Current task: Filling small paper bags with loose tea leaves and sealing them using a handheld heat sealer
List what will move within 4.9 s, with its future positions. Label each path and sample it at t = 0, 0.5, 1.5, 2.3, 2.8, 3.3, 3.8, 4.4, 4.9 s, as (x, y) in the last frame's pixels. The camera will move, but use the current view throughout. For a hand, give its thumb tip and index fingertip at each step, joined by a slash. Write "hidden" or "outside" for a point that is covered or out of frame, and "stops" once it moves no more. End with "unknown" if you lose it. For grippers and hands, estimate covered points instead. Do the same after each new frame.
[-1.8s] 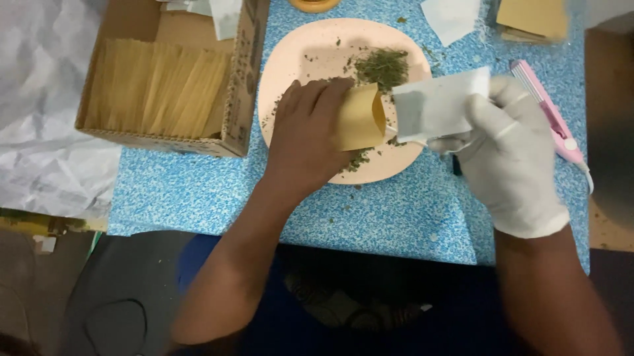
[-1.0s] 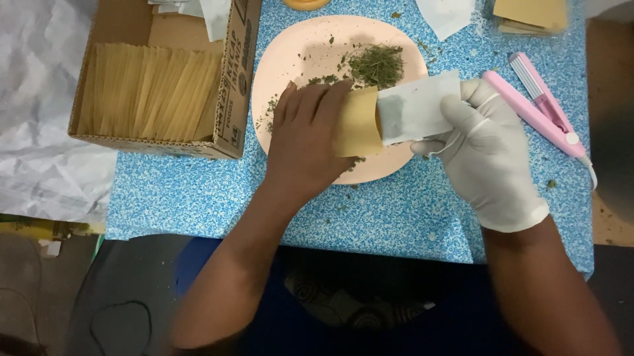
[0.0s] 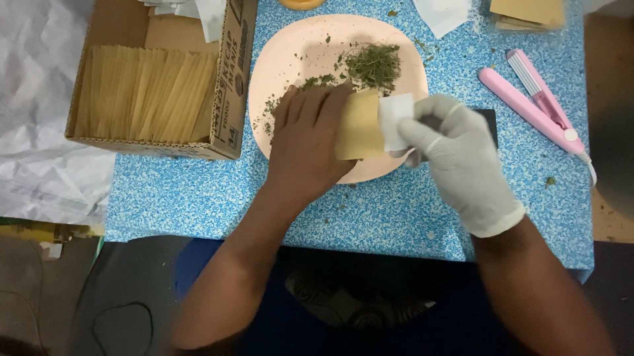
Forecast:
brown paper pouch: (357, 126) (360, 128) (360, 136) (367, 174) (364, 173) (360, 179) (361, 176) (356, 172) (356, 173)
white filled tea bag: (394, 121) (391, 123) (392, 134) hidden hidden hidden hidden hidden hidden
left hand: (354, 154)/(348, 90) (353, 155)/(353, 95) (356, 172)/(360, 99) (363, 199)/(393, 136) (357, 198)/(391, 136) (361, 200)/(398, 144) (366, 199)/(394, 140) (356, 199)/(387, 134) (357, 198)/(388, 135)
right hand: (403, 127)/(400, 126) (393, 134)/(393, 137) (411, 136)/(392, 132) (402, 160)/(404, 172) (388, 157)/(391, 163) (389, 164)/(397, 184) (378, 164)/(410, 173) (370, 170)/(396, 173) (371, 180)/(390, 185)

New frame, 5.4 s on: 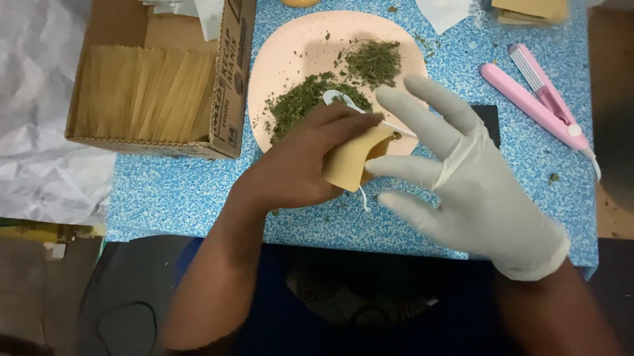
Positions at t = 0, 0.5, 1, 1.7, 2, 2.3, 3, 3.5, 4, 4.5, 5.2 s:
brown paper pouch: (351, 158) (349, 152) (357, 164) (374, 180) (366, 168) (359, 154) (360, 145) (365, 122) (382, 137) (375, 139) (332, 114)
left hand: (356, 184)/(383, 115) (358, 178)/(372, 108) (365, 190)/(386, 122) (384, 202)/(406, 134) (363, 195)/(396, 126) (366, 179)/(389, 107) (362, 174)/(379, 97) (388, 171)/(363, 68) (364, 140)/(361, 135) (364, 131)/(367, 113) (315, 96)/(320, 102)
right hand: (375, 189)/(372, 170) (365, 169)/(375, 170) (385, 159)/(396, 161) (397, 177)/(367, 125) (412, 158)/(392, 112) (390, 168)/(384, 152) (361, 190)/(369, 159) (405, 140)/(389, 136) (414, 126)/(418, 84) (408, 126)/(420, 81) (428, 108)/(427, 82)

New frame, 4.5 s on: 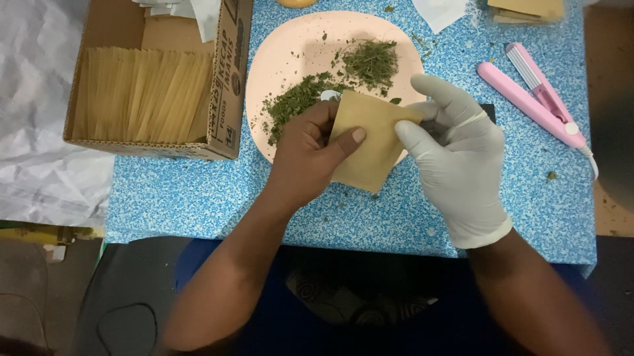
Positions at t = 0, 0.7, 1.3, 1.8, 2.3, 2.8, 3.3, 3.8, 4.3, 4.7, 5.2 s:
brown paper pouch: (371, 139) (328, 115) (363, 133) (352, 123) (348, 122) (354, 128) (370, 144) (368, 155) (368, 153) (370, 153) (370, 145)
pink handheld heat sealer: (534, 100) (534, 100) (534, 100) (534, 100) (534, 88) (536, 69) (424, 127) (408, 131) (408, 134) (408, 133) (411, 126)
left hand: (360, 131)/(363, 113) (311, 97)/(317, 103) (345, 114)/(349, 116) (339, 113)/(345, 104) (336, 112)/(340, 107) (342, 117)/(344, 108) (355, 133)/(356, 120) (363, 139)/(369, 128) stops
right hand: (404, 126)/(415, 81) (424, 108)/(422, 83) (384, 132)/(381, 112) (438, 93)/(435, 78) (515, 111)/(535, 66) (528, 98)/(548, 49) (414, 151)/(412, 122) (404, 155)/(412, 109) (405, 153)/(408, 115) (405, 147)/(404, 119) (410, 138)/(413, 110)

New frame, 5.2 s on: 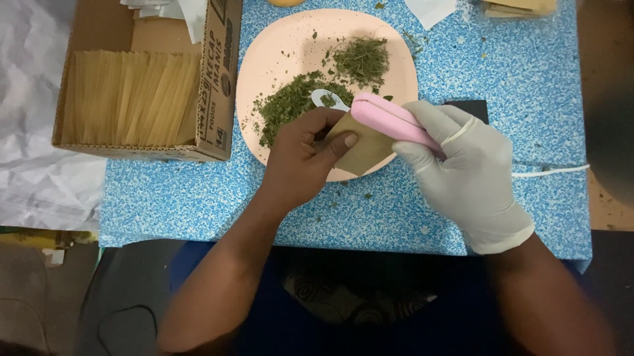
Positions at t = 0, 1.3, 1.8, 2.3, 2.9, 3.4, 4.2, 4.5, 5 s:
brown paper pouch: (361, 142) (351, 136) (350, 138) (348, 136) (361, 134) stops
pink handheld heat sealer: (398, 123) (392, 115) (389, 113) (389, 113) (398, 113) stops

